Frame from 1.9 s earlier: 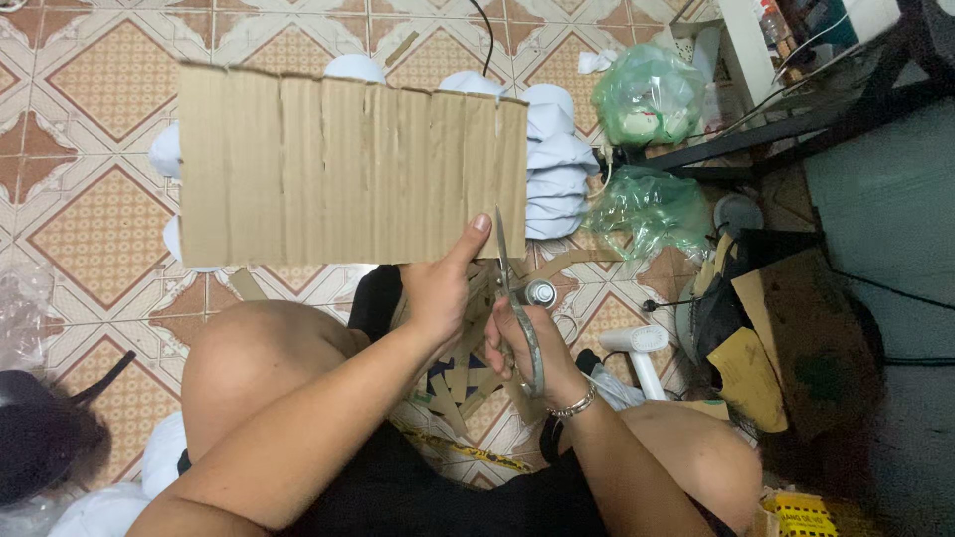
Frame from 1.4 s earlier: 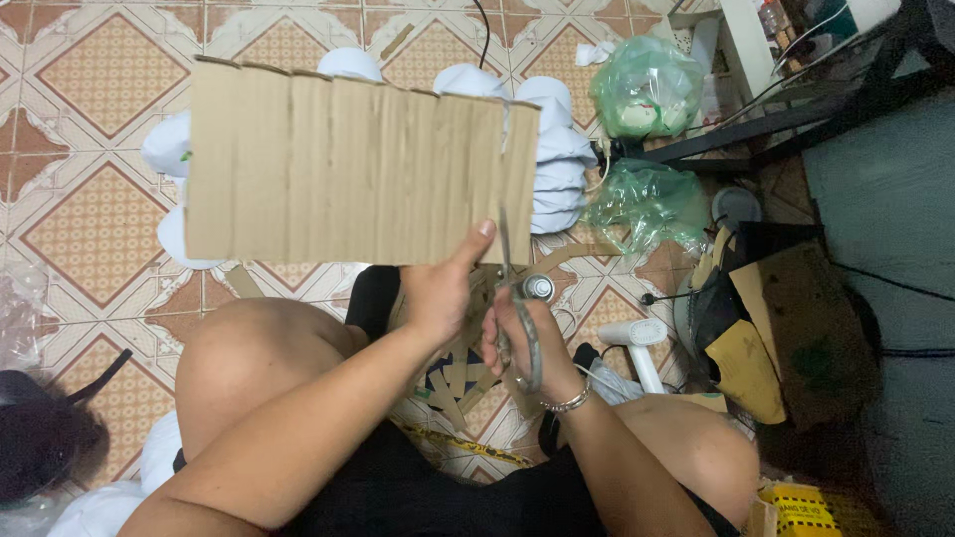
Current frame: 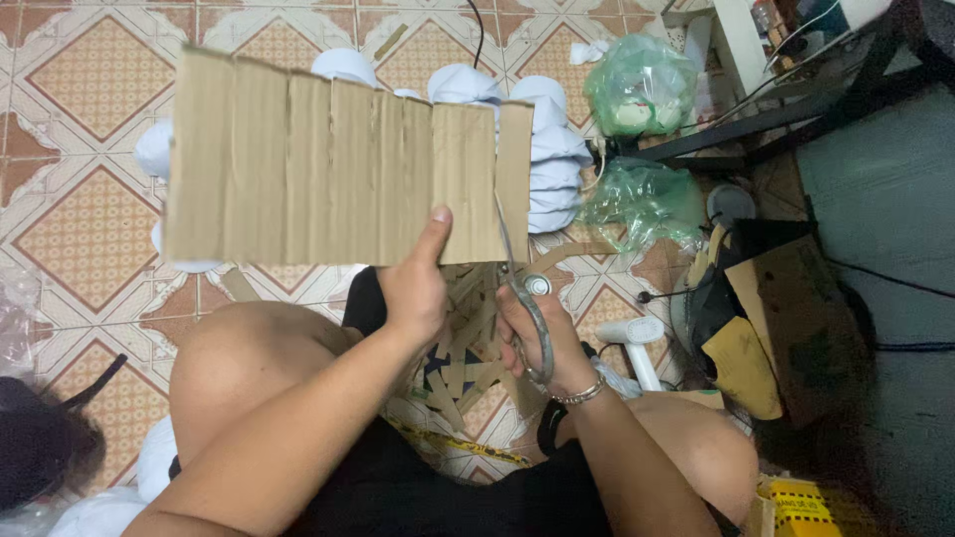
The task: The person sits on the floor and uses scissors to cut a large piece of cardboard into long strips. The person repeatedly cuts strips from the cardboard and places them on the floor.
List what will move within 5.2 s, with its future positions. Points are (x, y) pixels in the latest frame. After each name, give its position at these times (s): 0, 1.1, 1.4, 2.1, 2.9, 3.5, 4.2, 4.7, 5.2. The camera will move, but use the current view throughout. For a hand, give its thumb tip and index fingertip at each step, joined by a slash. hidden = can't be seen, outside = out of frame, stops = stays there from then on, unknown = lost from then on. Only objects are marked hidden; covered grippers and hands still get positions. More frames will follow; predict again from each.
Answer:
metal scissors: (518, 283) (594, 249) (571, 266) (520, 296) (523, 286) (607, 269) (578, 262) (624, 250) (526, 303)
creased cardboard piece: (349, 170) (399, 179) (353, 182) (378, 187) (389, 196) (397, 188) (422, 187) (463, 176) (409, 169)
left hand: (437, 212)/(424, 205) (483, 241)/(494, 246) (447, 208)/(442, 205) (477, 225)/(466, 214) (484, 234)/(478, 224) (474, 234)/(465, 222) (501, 242)/(492, 238) (491, 242)/(482, 233) (465, 216)/(460, 210)
right hand: (500, 290)/(507, 338) (544, 252)/(546, 257) (552, 262)/(534, 287) (510, 300)/(500, 339) (507, 292)/(504, 338) (555, 270)/(552, 295) (532, 269)/(539, 276) (566, 262)/(586, 272) (514, 309)/(498, 343)

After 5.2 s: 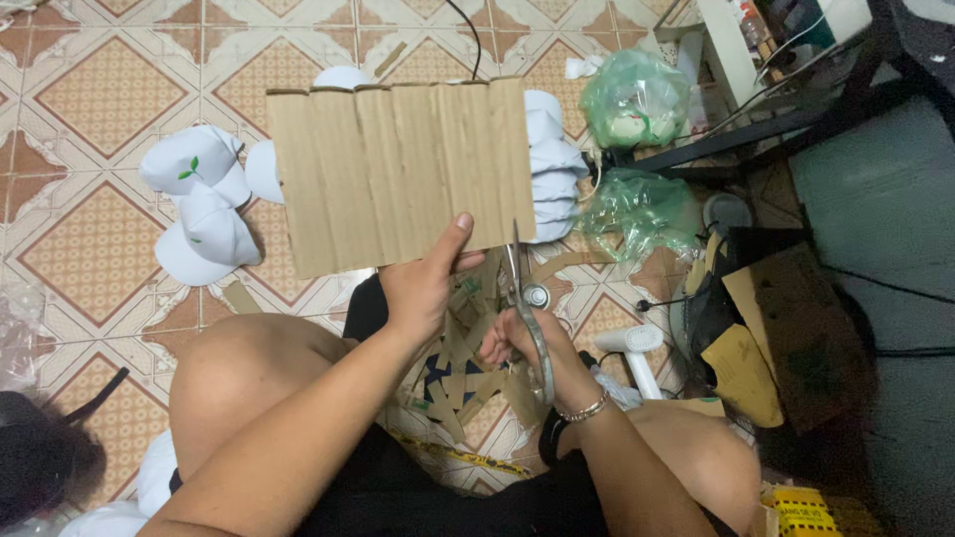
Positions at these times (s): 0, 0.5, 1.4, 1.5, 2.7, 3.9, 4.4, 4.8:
metal scissors: (524, 306) (525, 289) (523, 291) (522, 292) (575, 268) (519, 295) stops
creased cardboard piece: (406, 175) (410, 180) (403, 188) (402, 189) (439, 177) (418, 178) (436, 184) (432, 186)
left hand: (461, 220)/(456, 215) (475, 232)/(476, 229) (474, 235)/(470, 228) (469, 231)/(466, 227) (488, 235)/(485, 231) (476, 230)/(471, 223) (487, 241)/(482, 237) (484, 239)/(477, 230)
right hand: (511, 311)/(496, 345) (512, 295)/(504, 336) (505, 292)/(505, 340) (504, 294)/(503, 336) (535, 266)/(543, 286) (507, 297)/(494, 333) (508, 296)/(500, 337) (499, 293)/(503, 340)

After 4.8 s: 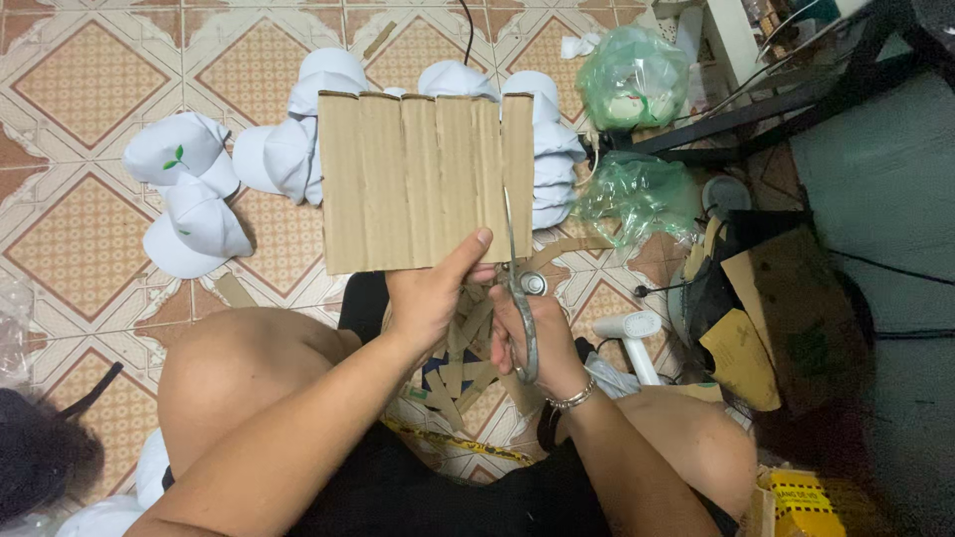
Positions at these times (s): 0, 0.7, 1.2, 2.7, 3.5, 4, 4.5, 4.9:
metal scissors: (516, 283) (622, 253) (569, 263) (520, 293) (523, 285) (528, 301) (599, 270) (601, 274)
creased cardboard piece: (425, 182) (486, 203) (415, 157) (440, 170) (446, 175) (405, 157) (425, 155) (495, 195)
left hand: (479, 235)/(472, 225) (503, 252)/(499, 235) (463, 219)/(452, 210) (476, 230)/(473, 222) (483, 239)/(483, 235) (449, 211)/(438, 199) (457, 209)/(454, 204) (503, 249)/(500, 240)
right hand: (496, 289)/(501, 336) (559, 259)/(578, 279) (523, 278)/(537, 265) (507, 297)/(493, 334) (508, 291)/(512, 338) (507, 307)/(508, 332) (541, 271)/(569, 292) (530, 271)/(555, 288)

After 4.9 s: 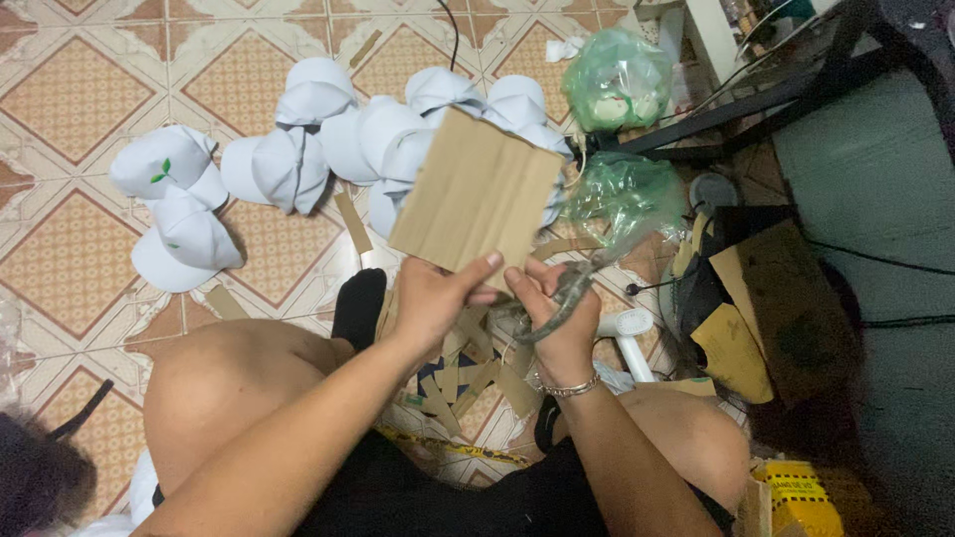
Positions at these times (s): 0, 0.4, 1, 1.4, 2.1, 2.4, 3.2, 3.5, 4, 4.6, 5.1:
metal scissors: (585, 274) (583, 269) (503, 293) (502, 287) (560, 312) (602, 263) (486, 313) (490, 301) (494, 295) (497, 287) (504, 306)
creased cardboard piece: (477, 200) (479, 187) (445, 167) (439, 169) (378, 162) (489, 208) (408, 161) (448, 176) (448, 173) (454, 179) (403, 165)
left hand: (488, 253)/(485, 245) (456, 232)/(456, 229) (443, 219)/(443, 216) (442, 221)/(443, 217) (383, 197)/(380, 190) (465, 237)/(462, 231) (406, 207)/(402, 206) (449, 227)/(443, 223) (455, 229)/(448, 221) (462, 235)/(454, 223) (406, 210)/(411, 213)
right hand: (516, 274)/(540, 290) (533, 272)/(548, 289) (488, 293)/(476, 330) (489, 297)/(492, 342) (518, 305)/(532, 321) (526, 267)/(553, 278) (473, 319)/(472, 348) (476, 309)/(470, 333) (483, 306)/(482, 347) (481, 298)/(485, 342) (485, 306)/(483, 340)

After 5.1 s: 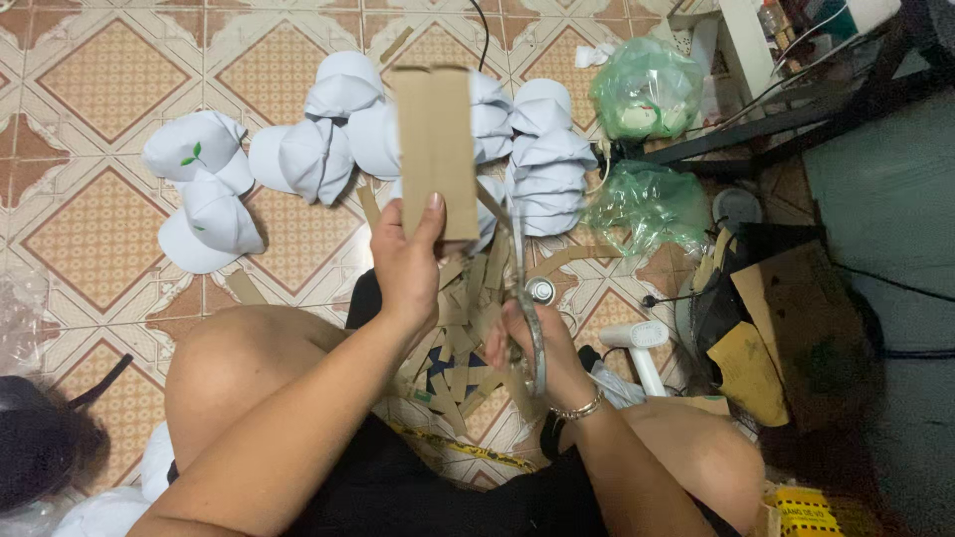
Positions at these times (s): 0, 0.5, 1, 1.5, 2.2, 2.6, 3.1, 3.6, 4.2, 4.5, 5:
metal scissors: (527, 303) (603, 273) (562, 278) (568, 280) (538, 304) (519, 304) (517, 300) (523, 296) (512, 297) (519, 299) (594, 290)
creased cardboard piece: (437, 154) (527, 232) (483, 188) (553, 233) (453, 148) (502, 182) (495, 181) (511, 196) (479, 206) (492, 203) (434, 126)
cardboard strip: hidden hidden hidden hidden hidden hidden hidden hidden (515, 199) (527, 169) (464, 112)
left hand: (437, 199)/(442, 203) (497, 244)/(499, 257) (462, 220)/(469, 227) (522, 280)/(513, 260) (464, 205)/(463, 208) (500, 237)/(482, 257) (501, 233)/(491, 251) (509, 244)/(494, 262) (490, 250)/(530, 237) (496, 239)/(505, 213) (452, 184)/(441, 170)
right hand: (508, 301)/(503, 335) (551, 264)/(569, 289) (535, 280)/(542, 298) (535, 274)/(555, 295) (520, 304)/(504, 336) (506, 316)/(497, 343) (503, 310)/(506, 355) (507, 300)/(504, 347) (501, 304)/(503, 357) (501, 305)/(508, 355) (600, 293)/(586, 348)

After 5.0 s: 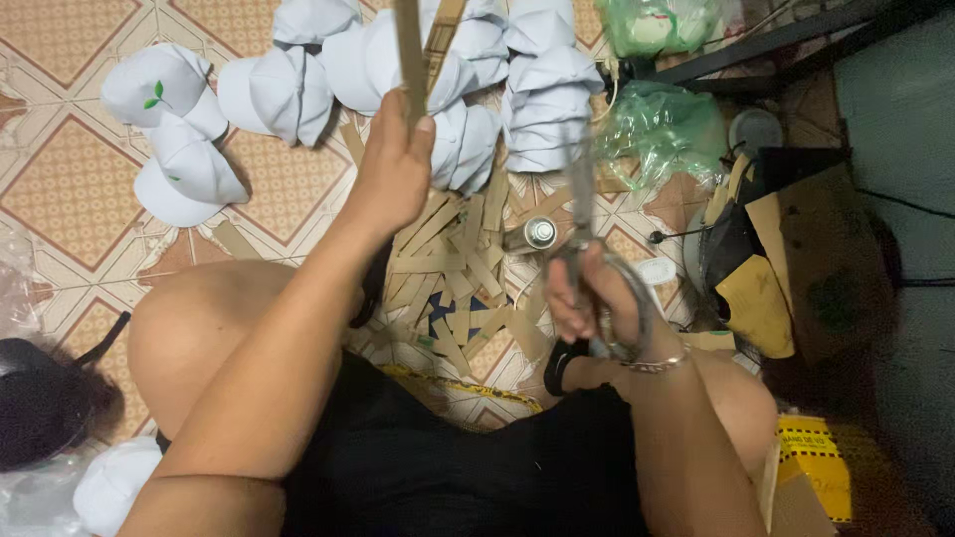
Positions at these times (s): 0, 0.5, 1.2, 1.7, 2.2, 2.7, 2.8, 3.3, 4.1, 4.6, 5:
metal scissors: (585, 239) (623, 245) (580, 274) (668, 249) (630, 279) (713, 238) (751, 238) (740, 230) outside (735, 211) (483, 232)
creased cardboard piece: (409, 60) (550, 216) (528, 222) (512, 227) hidden hidden hidden hidden hidden hidden hidden
large brown cardboard sheet with green print: (824, 257) (824, 257) (824, 257) (824, 257) (824, 257) (824, 257) (824, 257) (917, 186) hidden (284, 123) (248, 82)
cardboard strip: (442, 42) (582, 240) (551, 281) hidden hidden hidden hidden hidden hidden hidden hidden
left hand: (431, 127)/(420, 111) (534, 232)/(535, 257) (535, 235)/(511, 228) (515, 241)/(490, 218) (534, 221)/(532, 203) (529, 228)/(529, 213) (533, 244)/(534, 229) (548, 286)/(550, 273) (585, 273)/(541, 201) (207, 237)/(193, 181) (162, 86)/(143, 79)
right hand: (590, 242)/(576, 301) (559, 241)/(589, 262) (543, 280)/(558, 289) (616, 247)/(627, 259) (594, 267)/(599, 264) (698, 267)/(714, 274) (732, 258)/(742, 261) (747, 250)/(752, 251) (848, 318)/(905, 353) (659, 220)/(662, 232) (473, 251)/(491, 254)

